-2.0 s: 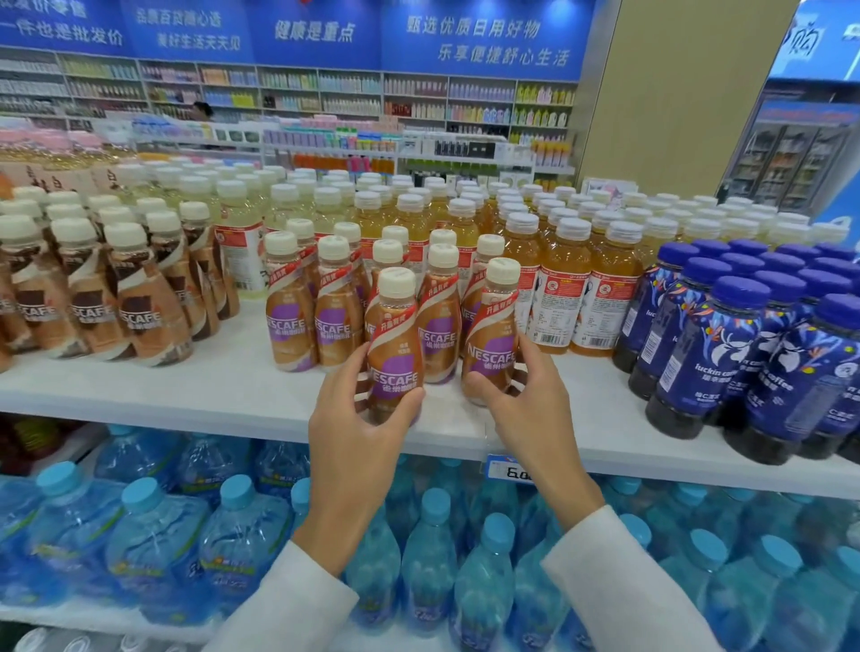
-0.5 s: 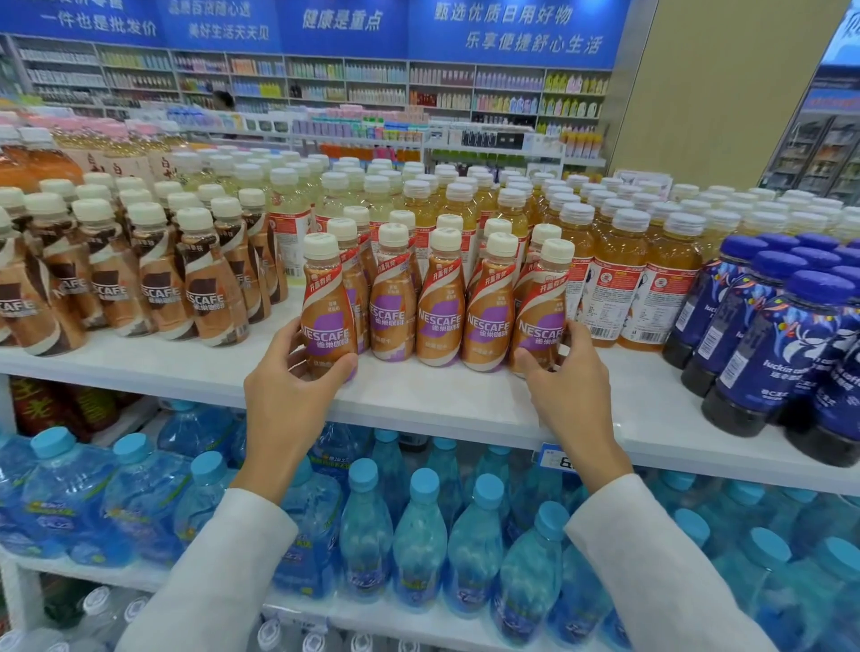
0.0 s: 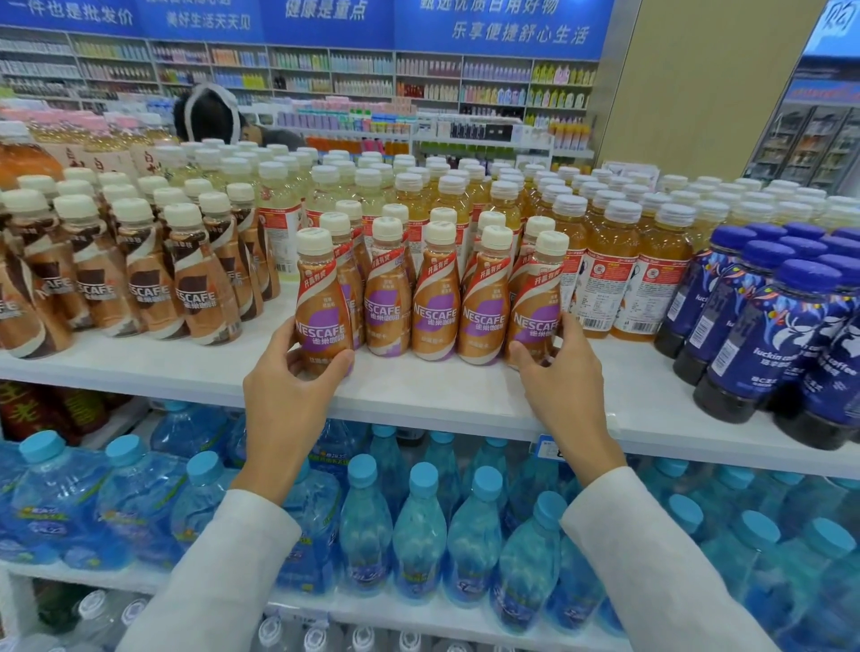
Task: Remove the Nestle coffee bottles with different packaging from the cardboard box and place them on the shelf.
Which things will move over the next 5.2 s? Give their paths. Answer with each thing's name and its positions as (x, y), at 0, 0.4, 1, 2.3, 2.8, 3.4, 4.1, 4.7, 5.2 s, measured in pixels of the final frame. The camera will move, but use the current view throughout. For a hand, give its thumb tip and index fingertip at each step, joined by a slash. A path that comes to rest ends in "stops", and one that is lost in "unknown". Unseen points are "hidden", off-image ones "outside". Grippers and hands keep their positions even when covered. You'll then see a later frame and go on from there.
left hand: (353, 348)/(307, 311) (327, 387)/(296, 350) outside unknown
right hand: (511, 340)/(554, 308) (520, 388)/(546, 358) outside unknown

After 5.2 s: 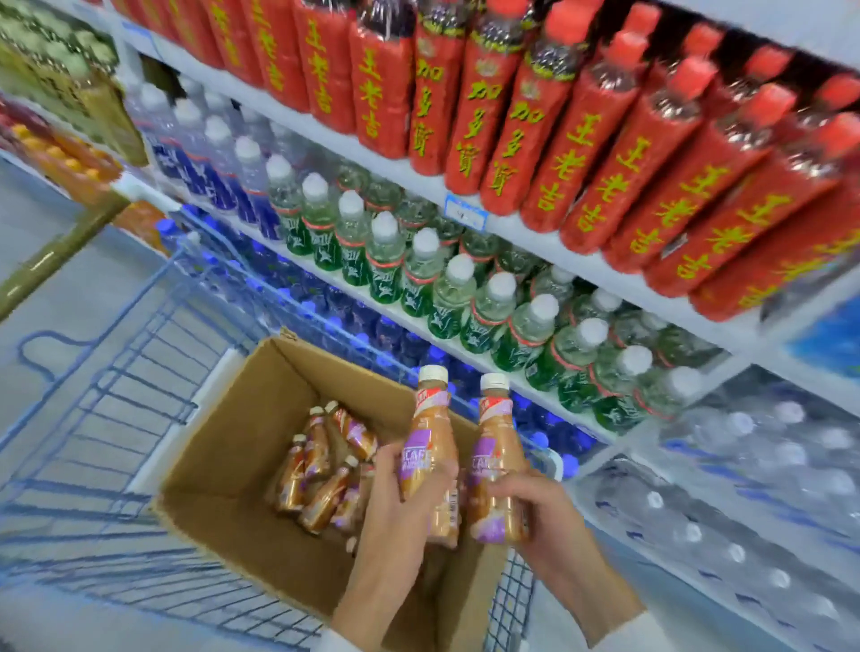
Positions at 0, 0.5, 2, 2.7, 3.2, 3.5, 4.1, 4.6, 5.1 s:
purple-label Nescafe coffee bottle: (429, 454) outside outside outside outside outside outside outside outside
purple-label Nescafe coffee bottle: (496, 461) outside outside outside outside outside outside outside outside
left hand: (461, 464)/(442, 447) outside outside outside outside outside outside outside outside
right hand: (496, 512)/(475, 479) outside outside outside outside outside outside outside outside

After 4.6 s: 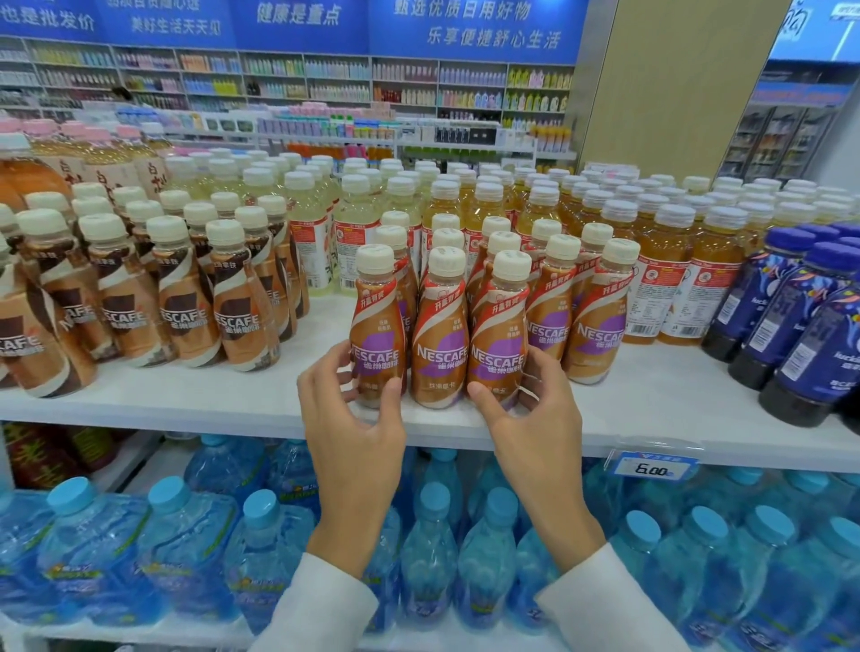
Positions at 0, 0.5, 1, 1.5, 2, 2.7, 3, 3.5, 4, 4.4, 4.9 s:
left hand: (398, 378)/(355, 343) (398, 375)/(354, 337) (398, 377)/(358, 338) (339, 488)/(317, 439) outside unknown
right hand: (473, 381)/(519, 342) (473, 381)/(519, 343) (472, 381)/(516, 345) (477, 532)/(510, 485) outside unknown

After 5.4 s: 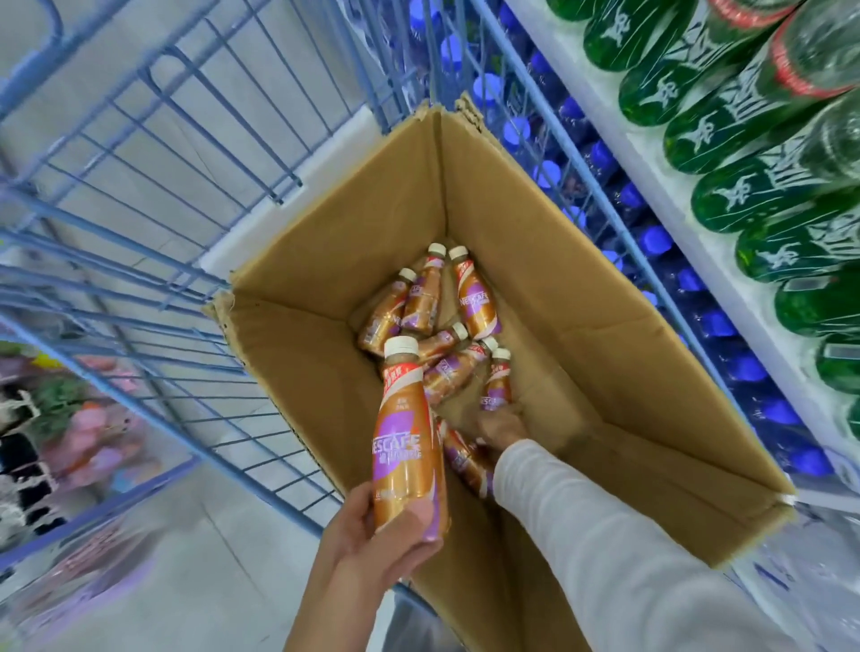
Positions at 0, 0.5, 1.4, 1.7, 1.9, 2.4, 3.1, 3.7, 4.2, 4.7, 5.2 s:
purple-label Nescafe coffee bottle: (407, 444) (600, 534) hidden hidden hidden hidden hidden hidden hidden hidden hidden
purple-label Nescafe coffee bottle: (496, 393) (646, 461) hidden hidden hidden hidden hidden hidden hidden hidden hidden
left hand: (441, 539)/(417, 488) outside/(561, 536) unknown
right hand: (462, 408)/(499, 416) (605, 517)/(589, 476) unknown

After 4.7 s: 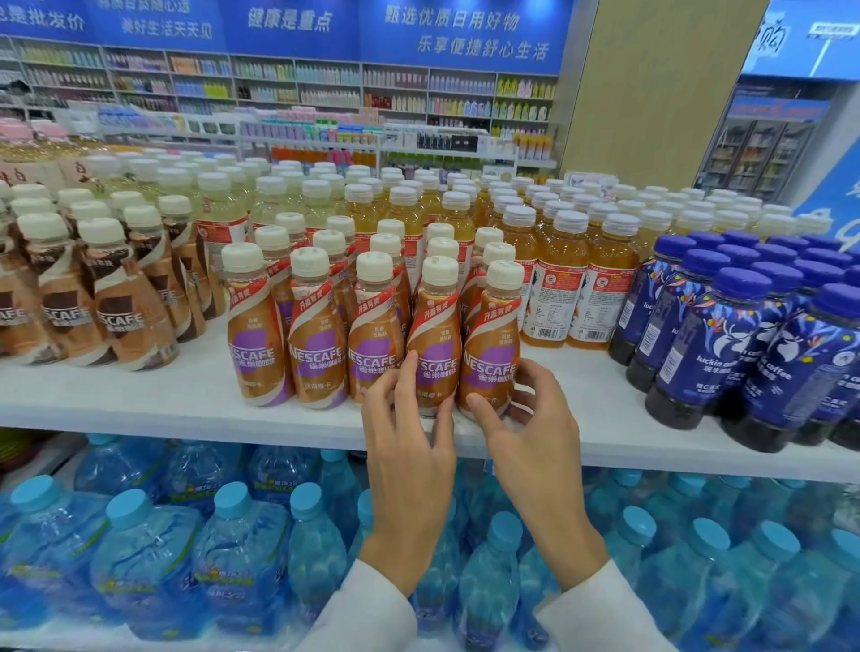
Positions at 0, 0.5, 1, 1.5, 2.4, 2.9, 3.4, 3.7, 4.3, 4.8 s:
left hand: (446, 401)/(408, 356) (440, 407)/(409, 356) (417, 484)/(403, 433) outside unknown
right hand: (468, 392)/(509, 354) (466, 394)/(507, 356) (472, 506)/(492, 466) outside unknown

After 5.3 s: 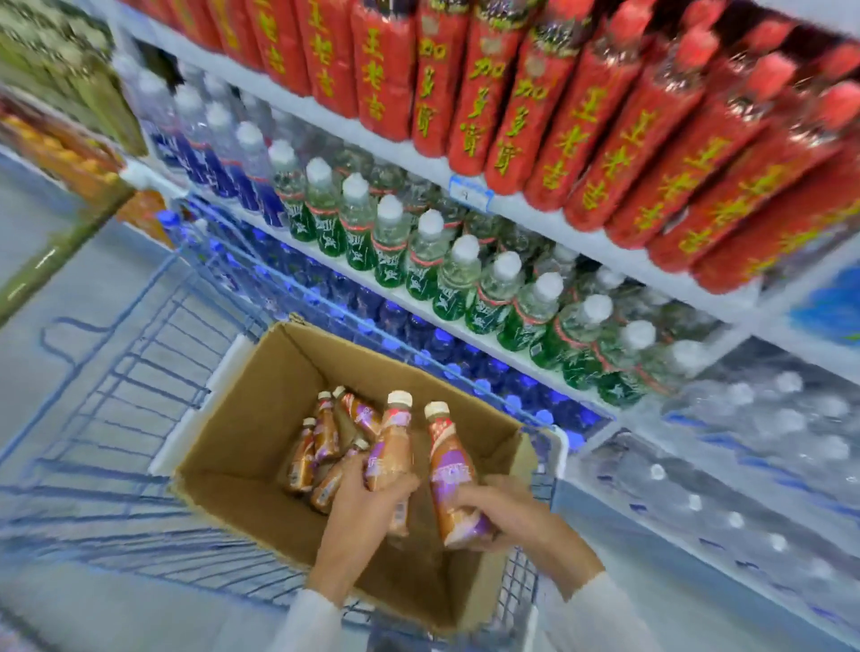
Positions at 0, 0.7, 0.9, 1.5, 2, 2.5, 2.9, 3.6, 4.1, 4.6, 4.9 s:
purple-label Nescafe coffee bottle: (391, 460) outside outside outside outside outside outside outside outside outside outside
purple-label Nescafe coffee bottle: (454, 477) outside hidden outside outside outside outside outside outside outside outside
left hand: (423, 474)/(399, 454) outside outside outside outside outside outside outside outside outside outside
right hand: (451, 514)/(456, 508) outside outside outside outside outside outside outside outside outside outside

